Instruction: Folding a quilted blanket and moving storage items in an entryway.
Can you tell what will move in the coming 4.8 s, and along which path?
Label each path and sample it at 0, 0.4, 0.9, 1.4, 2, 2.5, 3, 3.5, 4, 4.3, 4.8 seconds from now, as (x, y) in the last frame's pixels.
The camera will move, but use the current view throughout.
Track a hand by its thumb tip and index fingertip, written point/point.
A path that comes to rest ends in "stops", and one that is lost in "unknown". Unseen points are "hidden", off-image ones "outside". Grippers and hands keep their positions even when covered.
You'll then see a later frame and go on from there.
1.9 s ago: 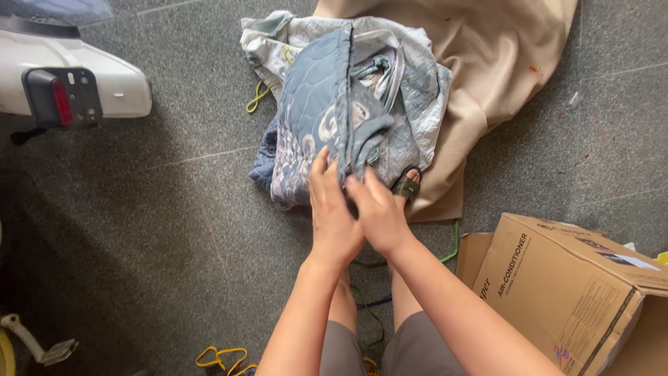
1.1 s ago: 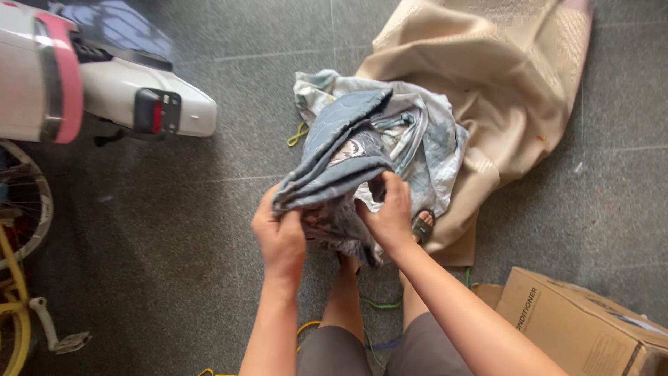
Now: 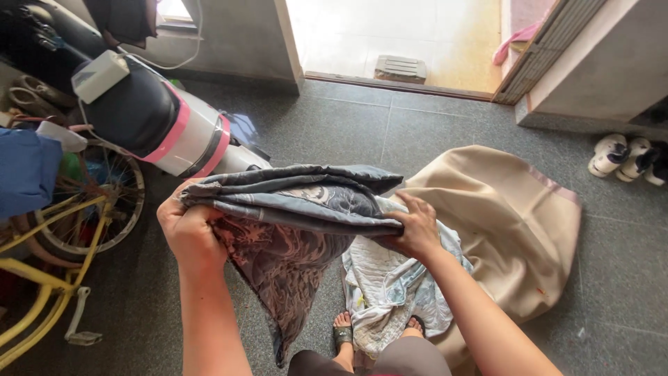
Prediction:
blue floral quilted blanket: (292, 235) (252, 255) (226, 284) (298, 252) (361, 267) (348, 265) (342, 269) (342, 237) (389, 243) (413, 246) (470, 233)
left hand: (213, 204)/(219, 181) (156, 253)/(174, 229) (92, 299)/(103, 271) (190, 257)/(197, 244) (376, 247)/(368, 225) (356, 212)/(354, 214) (352, 250)/(343, 247) (221, 200)/(228, 210) (301, 282)/(299, 232) (309, 290)/(335, 232) (402, 167)/(404, 160)
right hand: (383, 238)/(384, 212) (359, 231)/(344, 206) (337, 203)/(336, 195) (394, 216)/(385, 210) (411, 231)/(404, 224) (408, 244)/(392, 228) (386, 220)/(392, 168) (456, 207)/(467, 200) (482, 209)/(499, 202) (514, 214)/(527, 208) (611, 247)/(613, 234)

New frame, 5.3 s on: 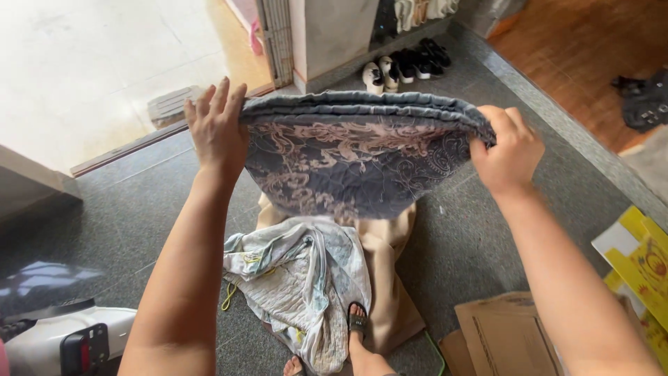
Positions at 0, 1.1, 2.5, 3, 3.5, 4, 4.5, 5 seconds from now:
blue floral quilted blanket: (357, 151) (282, 263) (315, 218) (313, 225) (302, 219) (243, 284) outside outside
left hand: (237, 123)/(244, 88) (243, 336)/(254, 335) (323, 193)/(312, 183) (329, 240)/(323, 234) (335, 256)/(318, 241) (239, 300)/(212, 293) outside outside
right hand: (480, 129)/(478, 114) (277, 353)/(274, 344) (369, 213)/(376, 210) (361, 222)/(360, 233) (327, 238)/(336, 233) (222, 299)/(242, 278) outside unknown

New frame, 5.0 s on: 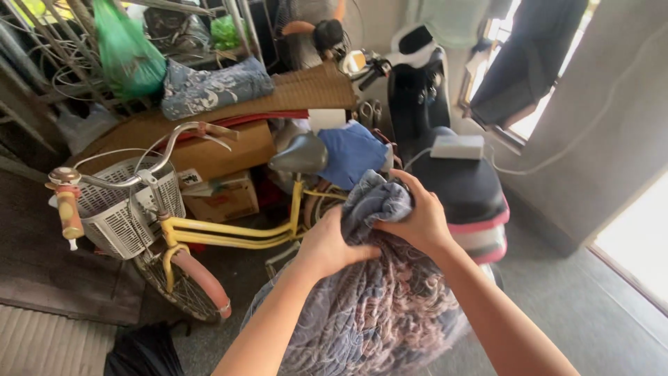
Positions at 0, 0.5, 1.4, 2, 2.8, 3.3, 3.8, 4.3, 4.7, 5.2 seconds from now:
blue floral quilted blanket: (365, 292) (337, 118) (257, 63) (226, 10) (225, 79) (219, 62) (217, 85) (216, 80) (214, 71) (217, 61)
left hand: (377, 260)/(356, 210) (313, 69)/(309, 66) outside/(196, 2) outside (171, 81)/(170, 101) (177, 29)/(164, 29) (169, 91)/(152, 97) (215, 64)/(204, 62) (220, 72)/(207, 69) (241, 40)/(231, 44)
right hand: (379, 226)/(390, 170) (406, 98)/(426, 72) (310, 69)/(300, 79) (276, 29)/(271, 44) (259, 49)/(260, 63) (266, 61)/(271, 61) (258, 63)/(266, 58) (260, 65)/(264, 68) (246, 48)/(244, 52) (242, 55)/(239, 49)

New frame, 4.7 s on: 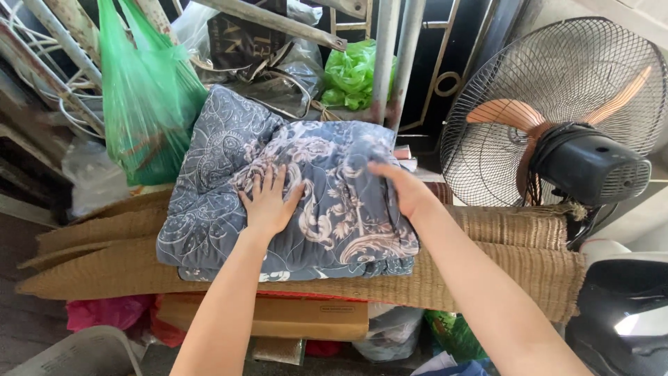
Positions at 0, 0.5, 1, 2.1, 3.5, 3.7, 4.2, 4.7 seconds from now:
blue floral quilted blanket: (292, 190) (301, 184) (302, 185) (303, 181) (305, 183) (305, 186) (293, 187) (314, 181)
left hand: (303, 188)/(283, 165) (368, 144)/(345, 137) (342, 136)/(338, 138) (358, 126)/(356, 126) (355, 135)/(339, 121) (364, 135)/(347, 124) (374, 131)/(361, 121) (418, 143)/(387, 124)
right hand: (373, 164)/(365, 165) (360, 182)/(356, 158) (363, 166)/(355, 159) (381, 164)/(370, 144) (400, 177)/(403, 162) (386, 159)/(381, 148) (358, 152)/(364, 151) (410, 161)/(406, 162)

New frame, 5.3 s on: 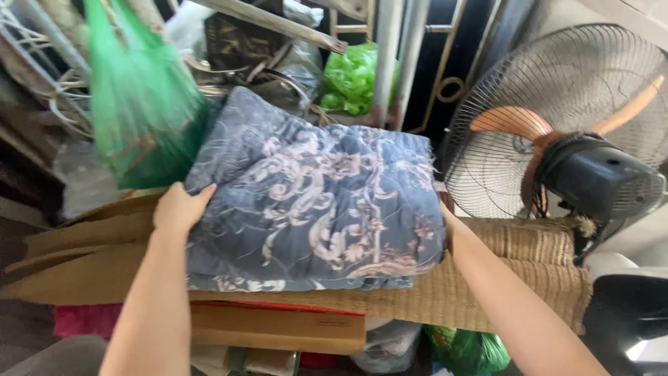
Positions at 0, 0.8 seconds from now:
left hand: (210, 183)/(180, 192) (215, 139)/(203, 129)
right hand: (408, 198)/(398, 198) (414, 156)/(418, 149)

